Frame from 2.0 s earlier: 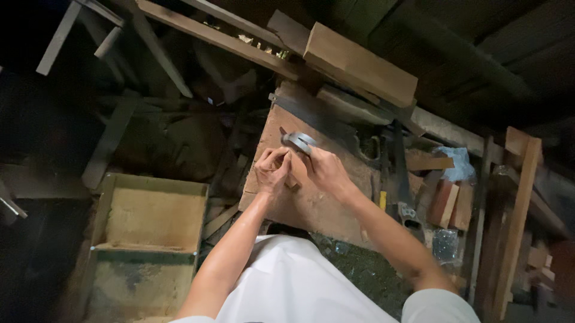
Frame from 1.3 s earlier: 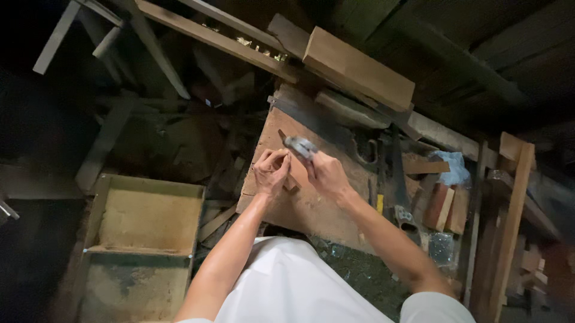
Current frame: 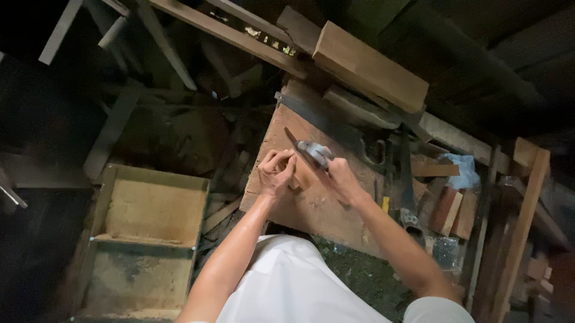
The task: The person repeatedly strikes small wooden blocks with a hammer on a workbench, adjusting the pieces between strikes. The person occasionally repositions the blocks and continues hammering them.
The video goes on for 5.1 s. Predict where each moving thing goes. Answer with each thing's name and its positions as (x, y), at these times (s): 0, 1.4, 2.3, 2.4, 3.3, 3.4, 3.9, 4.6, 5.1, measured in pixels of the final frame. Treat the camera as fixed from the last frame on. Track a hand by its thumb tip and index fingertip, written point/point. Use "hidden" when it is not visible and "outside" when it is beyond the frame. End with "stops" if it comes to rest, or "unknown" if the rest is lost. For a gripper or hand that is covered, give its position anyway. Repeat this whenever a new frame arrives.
claw hammer with dark handle: (322, 162) (320, 157) (305, 155) (310, 155) (345, 173) (350, 176) (352, 177) (320, 174) (325, 168)
small wooden block with nail: (284, 166) (290, 168) (290, 162) (291, 160) (298, 164) (300, 163) (285, 148) (283, 161) (288, 165)
left hand: (292, 157)/(290, 152) (298, 168)/(291, 153) (301, 164)/(291, 146) (303, 166)/(291, 142) (308, 176)/(309, 150) (309, 175)/(311, 150) (295, 157)/(289, 131) (265, 153)/(273, 140) (289, 166)/(274, 150)
right hand: (316, 167)/(316, 160) (296, 163)/(306, 149) (307, 161)/(308, 147) (306, 162)/(311, 151) (328, 163)/(328, 172) (338, 167)/(340, 169) (344, 175)/(339, 176) (299, 169)/(304, 164) (305, 173)/(310, 160)

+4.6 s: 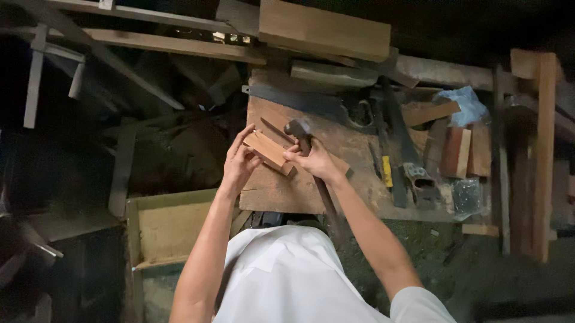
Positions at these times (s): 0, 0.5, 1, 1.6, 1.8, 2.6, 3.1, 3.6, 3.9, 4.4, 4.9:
claw hammer with dark handle: (308, 151) (315, 142) (335, 132) (322, 134) (316, 130) (306, 124) (316, 115) (305, 117) (296, 124) stops
small wooden block with nail: (267, 149) (274, 150) (271, 154) (275, 146) (273, 155) (271, 148) (280, 145) stops
left hand: (247, 145)/(252, 129) (274, 152)/(257, 139) (261, 154)/(260, 142) (266, 148)/(259, 140) (266, 154)/(259, 142) (266, 144)/(259, 137) (277, 137)/(261, 129) (285, 145)/(263, 135) (283, 144)/(260, 134) (280, 140)/(262, 132) (280, 139)/(262, 130)
right hand: (284, 152)/(290, 145) (295, 153)/(298, 138) (321, 124)/(322, 133) (309, 139)/(311, 135) (306, 135)/(303, 133) (297, 127)/(298, 127) (319, 122)/(316, 120) (309, 127)/(303, 115) (303, 133)/(295, 121) stops

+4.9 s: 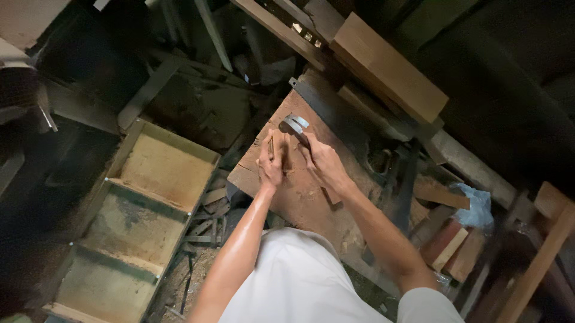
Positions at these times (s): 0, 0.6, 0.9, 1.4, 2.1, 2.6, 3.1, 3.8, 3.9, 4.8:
claw hammer with dark handle: (302, 136) (286, 120) (284, 125) (284, 127) (316, 130) (304, 123) (309, 131) stops
right hand: (301, 148)/(302, 135) (280, 136)/(290, 128) (283, 138)/(291, 127) (289, 144)/(290, 130) (308, 136)/(310, 134) (301, 131)/(303, 128) (314, 147)/(311, 136) (308, 146)/(308, 141) (311, 147)/(308, 135) (306, 141)/(308, 138)

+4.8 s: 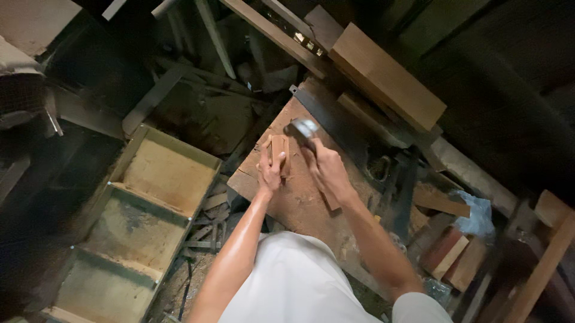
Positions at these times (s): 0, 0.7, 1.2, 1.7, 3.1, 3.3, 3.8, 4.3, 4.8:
claw hammer with dark handle: (308, 139) (295, 140) (298, 137) (293, 138) (298, 136) (298, 128) (309, 134) (320, 133) (309, 146)
left hand: (281, 152)/(270, 134) (283, 151)/(273, 136) (284, 151)/(277, 131) (284, 151)/(272, 130) (287, 146)/(286, 130) (285, 146)/(280, 130) (283, 142)/(279, 131) (263, 150)/(264, 136) (280, 150)/(272, 135)
right hand: (305, 149)/(307, 146) (296, 149)/(299, 144) (298, 146)/(300, 139) (294, 147)/(296, 141) (295, 142)/(303, 137) (300, 139)/(304, 133) (308, 143)/(310, 139) (321, 143)/(319, 138) (310, 157)/(311, 148)

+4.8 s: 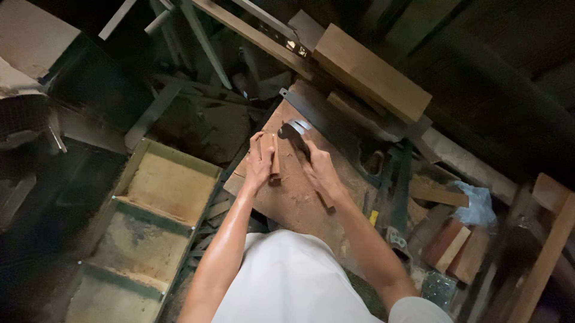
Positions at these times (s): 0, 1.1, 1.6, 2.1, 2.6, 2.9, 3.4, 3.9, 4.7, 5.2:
claw hammer with dark handle: (299, 141) (299, 136) (300, 133) (295, 139) (291, 139) (290, 139) (295, 127) (292, 129) (295, 131) (307, 125)
small wooden block with nail: (269, 153) (273, 154) (274, 153) (275, 151) (274, 150) (272, 148) stops
right hand: (300, 152)/(301, 143) (297, 144)/(298, 134) (301, 150)/(306, 134) (300, 148)/(299, 131) (295, 153)/(295, 141) (296, 152)/(295, 140) (296, 141)/(297, 129) (292, 140)/(291, 130) (296, 141)/(297, 133) (303, 138)/(306, 132)

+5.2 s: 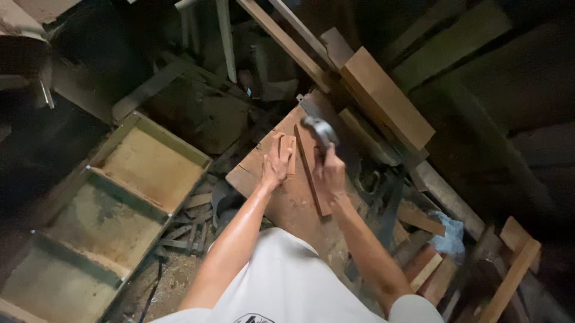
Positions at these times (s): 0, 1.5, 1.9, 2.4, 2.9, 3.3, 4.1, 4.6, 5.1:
claw hammer with dark handle: (323, 142) (318, 148) (314, 150) (320, 151) (342, 183) (366, 200) (339, 197) (350, 193) (337, 198)
small wooden block with nail: (287, 154) (288, 157) (289, 156) (288, 151) (295, 163) (319, 186) (330, 187) stops
left hand: (289, 149)/(283, 135) (290, 149)/(284, 132) (292, 150)/(286, 133) (290, 145)/(284, 128) (300, 158)/(294, 142) (324, 197)/(325, 169) (329, 187)/(334, 174) (333, 192)/(335, 173) (329, 194)/(331, 177)
right hand: (318, 154)/(321, 148) (317, 162)/(318, 152) (315, 165)/(316, 156) (316, 165)/(314, 159) (337, 192)/(337, 186) (363, 202)/(359, 202) (337, 203)/(336, 197) (349, 198)/(346, 192) (337, 200)/(338, 201)

